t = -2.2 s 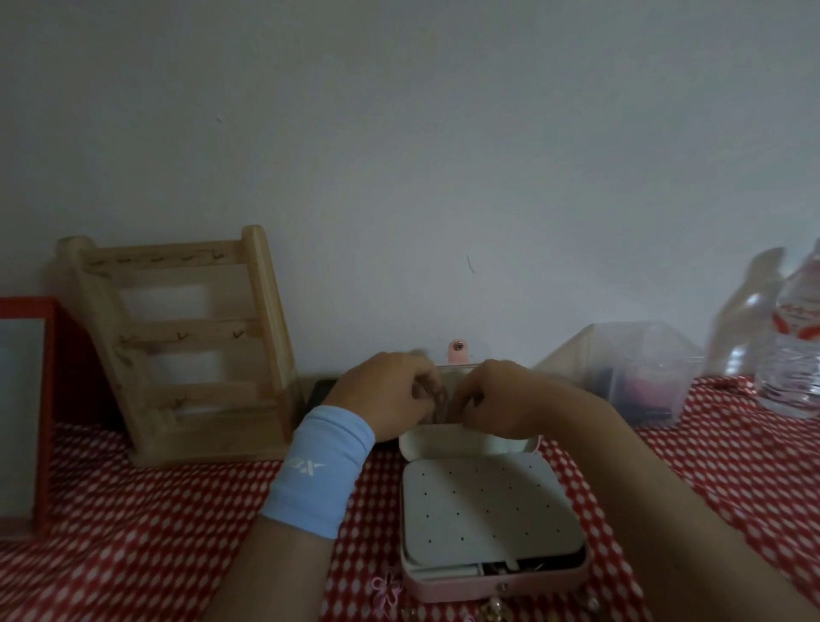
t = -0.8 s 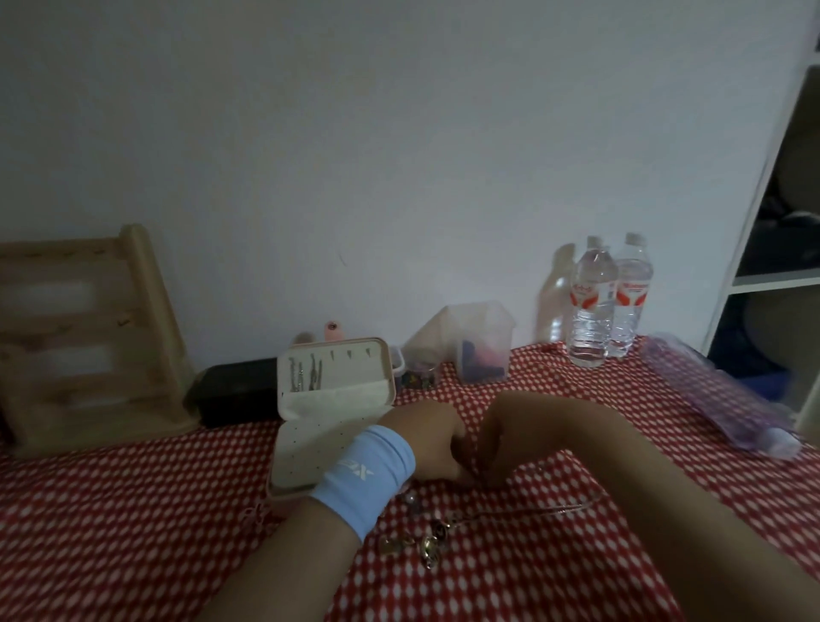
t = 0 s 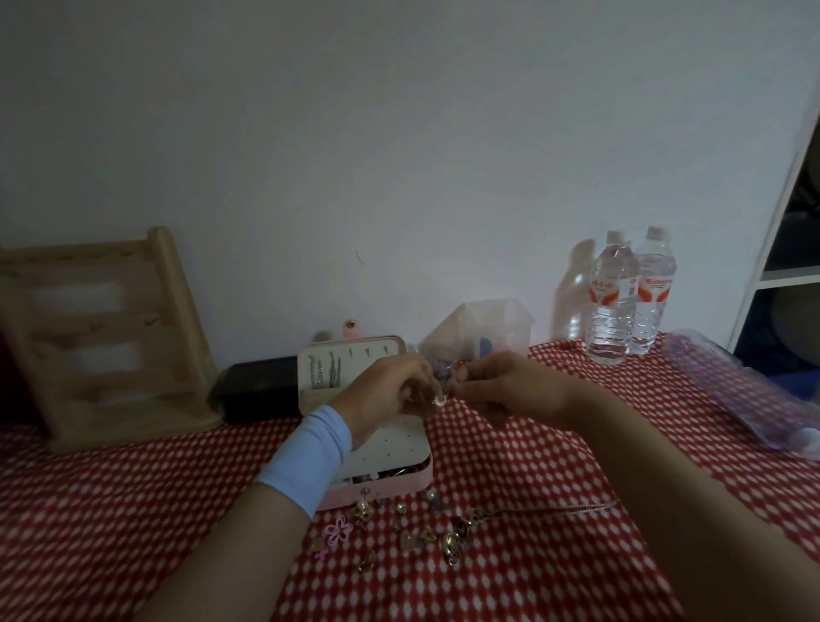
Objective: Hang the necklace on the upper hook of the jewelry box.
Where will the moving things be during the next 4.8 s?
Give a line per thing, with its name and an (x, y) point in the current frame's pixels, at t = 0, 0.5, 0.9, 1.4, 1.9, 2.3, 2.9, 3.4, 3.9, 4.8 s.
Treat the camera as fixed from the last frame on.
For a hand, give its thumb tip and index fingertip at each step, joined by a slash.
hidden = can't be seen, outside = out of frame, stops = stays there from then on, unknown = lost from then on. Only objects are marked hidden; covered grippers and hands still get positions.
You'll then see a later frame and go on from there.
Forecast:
thin silver pendant necklace: (441, 392) (368, 395) (345, 404) (354, 383) (340, 325) (350, 334) (357, 334) (352, 341) (349, 330) (359, 342)
left hand: (421, 381)/(434, 389) (366, 362)/(373, 372) (337, 382)/(334, 385) (326, 327)/(330, 349) (285, 284)/(286, 299) (339, 331)/(350, 305) (338, 319)/(351, 321) (340, 324)/(348, 342) (334, 322)/(341, 328) (330, 343)/(325, 365)
right hand: (457, 390)/(461, 409) (413, 380)/(406, 386) (364, 338)/(350, 347) (349, 328)/(344, 339) (364, 329)/(360, 343) (350, 321)/(341, 328) (347, 309)/(336, 325) (353, 319)/(351, 338) (348, 337)/(346, 336) (362, 333)/(383, 355)

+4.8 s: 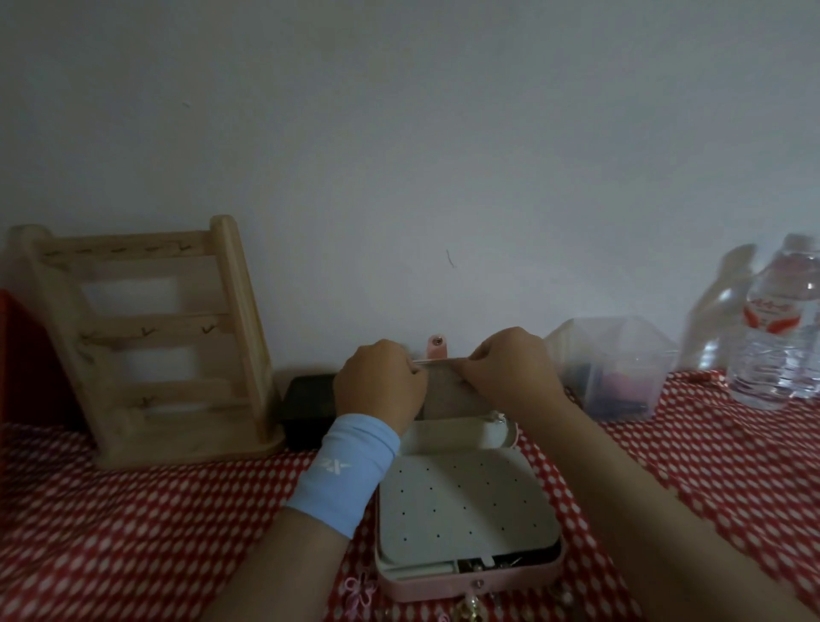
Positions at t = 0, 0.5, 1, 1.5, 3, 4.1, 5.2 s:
thin silver pendant necklace: (448, 365) (469, 389) (478, 382) (440, 340) (450, 369) (452, 371) (469, 392)
left hand: (414, 364)/(409, 393) (422, 376)/(423, 376) (478, 371)/(474, 380) (393, 313)/(391, 347) (435, 357)/(448, 365) (420, 361)/(409, 387) (478, 402)/(467, 400)
right hand: (452, 353)/(476, 381) (472, 394)/(473, 390) (472, 347)/(459, 332) (467, 347)/(461, 357) (446, 374)/(444, 377) (458, 359)/(467, 389) (461, 363)/(462, 374)

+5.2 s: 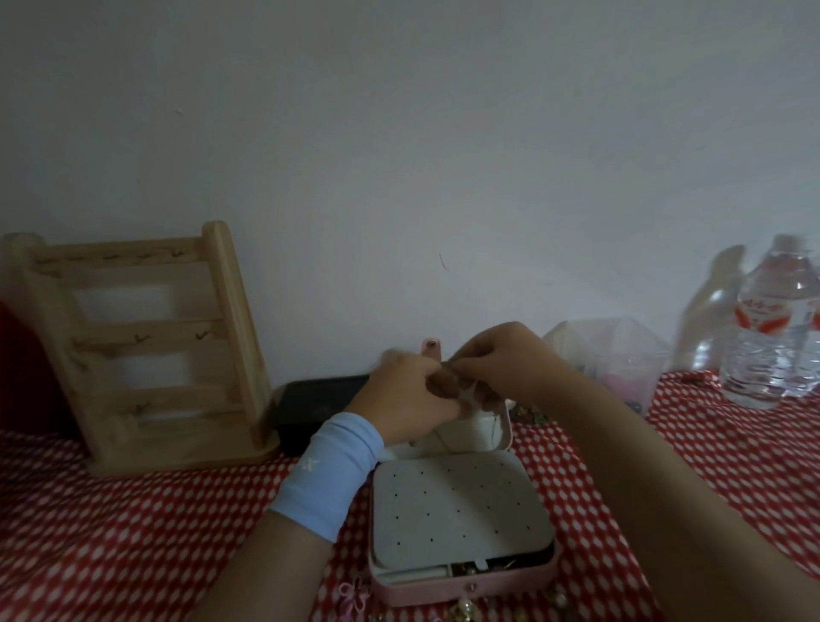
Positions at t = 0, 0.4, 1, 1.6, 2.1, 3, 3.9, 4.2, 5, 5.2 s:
thin silver pendant necklace: (461, 395) (455, 408) (450, 404) (438, 402) stops
long shiny chain necklace: hidden hidden hidden hidden hidden outside (591, 430) (509, 387) (439, 349) (435, 327)
left hand: (472, 405)/(461, 403) (445, 438)/(458, 434) (439, 389)/(448, 384) (438, 418)/(438, 412) (426, 408)/(430, 415) outside/(692, 618) (564, 375)/(572, 406) (448, 316)/(455, 335) (429, 326)/(410, 363) (389, 287)/(405, 311)
right hand: (455, 366)/(456, 377) (460, 384)/(451, 373) (466, 395)/(473, 400) (459, 408)/(451, 414) (454, 423)/(436, 422) outside/(715, 612) (612, 426)/(607, 442) (566, 380)/(550, 414) (466, 351)/(457, 376) (466, 358)/(469, 382)

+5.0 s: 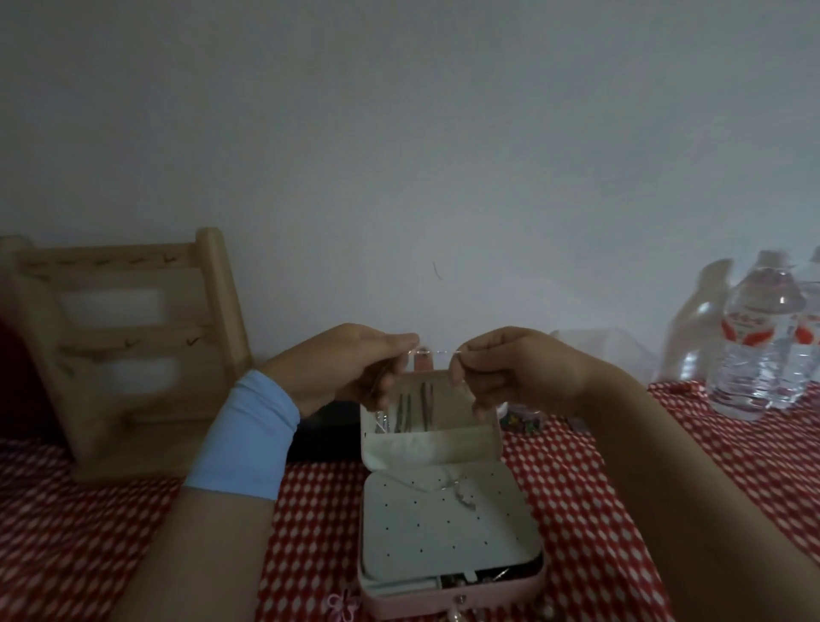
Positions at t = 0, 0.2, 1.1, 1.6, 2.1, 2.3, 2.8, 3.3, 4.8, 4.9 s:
long shiny chain necklace: (432, 359) (428, 337) (440, 371) (446, 376) (455, 393) (460, 385) (456, 394) (470, 418) (452, 405) (455, 409)
left hand: (422, 336)/(403, 372) (383, 297)/(398, 321) (436, 337)/(443, 345) (438, 343)/(429, 365) (444, 362)/(441, 381) (444, 368)/(437, 378) (425, 382)/(411, 392) (446, 397)/(434, 401) (442, 407)/(454, 397) (445, 409)/(454, 405)
right hand: (458, 360)/(449, 386) (459, 367)/(461, 392) (445, 337)/(440, 370) (463, 354)/(465, 379) (469, 371)/(477, 390) (473, 378)/(484, 395) (477, 381)/(490, 386) (495, 432)/(491, 422) (471, 412)/(455, 400) (475, 412)/(457, 405)

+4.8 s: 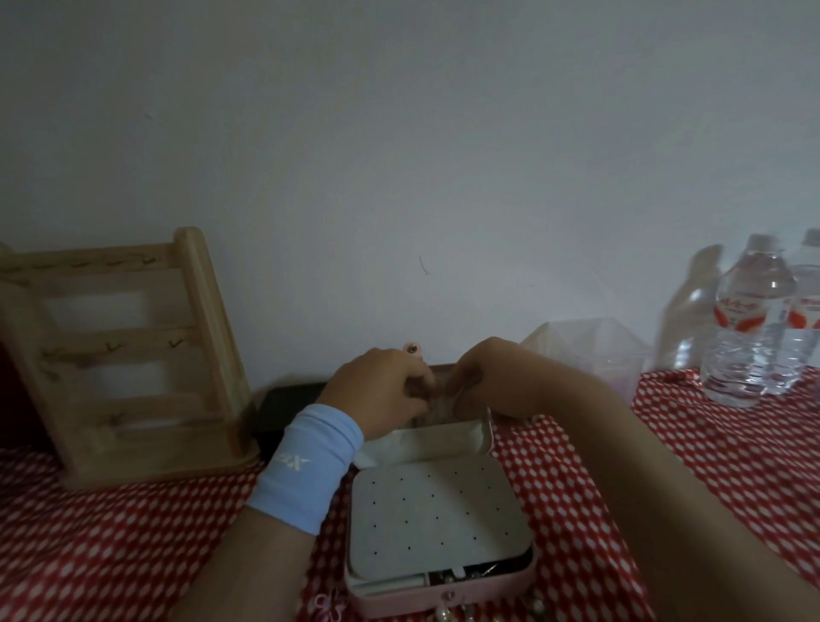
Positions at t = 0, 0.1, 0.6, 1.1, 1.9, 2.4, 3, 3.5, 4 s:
left hand: (429, 403)/(442, 393) (433, 405)/(443, 401) (404, 403)/(433, 413) (400, 403)/(413, 410) (369, 512)/(381, 515) outside outside (458, 577)/(452, 532) (424, 562)/(422, 525)
right hand: (460, 407)/(444, 395) (465, 407)/(446, 400) (455, 412)/(433, 426) (454, 404)/(435, 418) (432, 536)/(411, 533) outside outside/(521, 609) (511, 619)/(513, 585) (471, 567)/(459, 556)

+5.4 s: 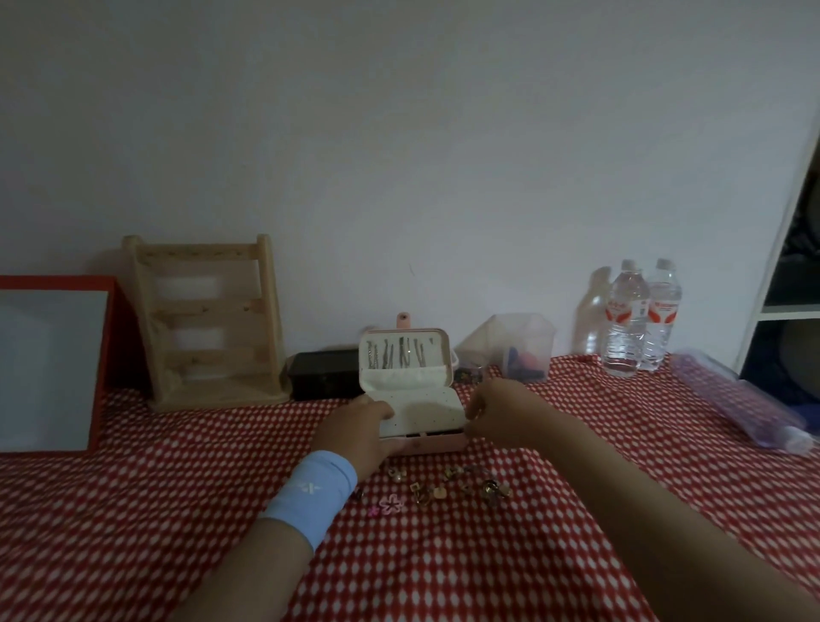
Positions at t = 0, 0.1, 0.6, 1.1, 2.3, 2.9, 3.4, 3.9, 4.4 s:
fine silver chain necklace: (492, 489) (492, 489) (483, 435) (481, 396) (470, 305) (425, 279) (414, 298) (430, 308) (436, 317)
left hand: (409, 437)/(394, 407) (418, 440)/(398, 407) (486, 436)/(489, 415) (463, 405)/(468, 420) (466, 297)/(464, 315) (389, 255)/(390, 278) (380, 270)/(390, 273) (438, 314)/(441, 295) (425, 305)/(439, 293)
right hand: (466, 428)/(467, 421) (472, 444)/(483, 444) (480, 427)/(481, 437) (479, 373)/(483, 395) (476, 313)/(465, 328) (460, 294)/(485, 306) (439, 301)/(442, 315) (439, 310)/(431, 312) (431, 299)/(426, 293)

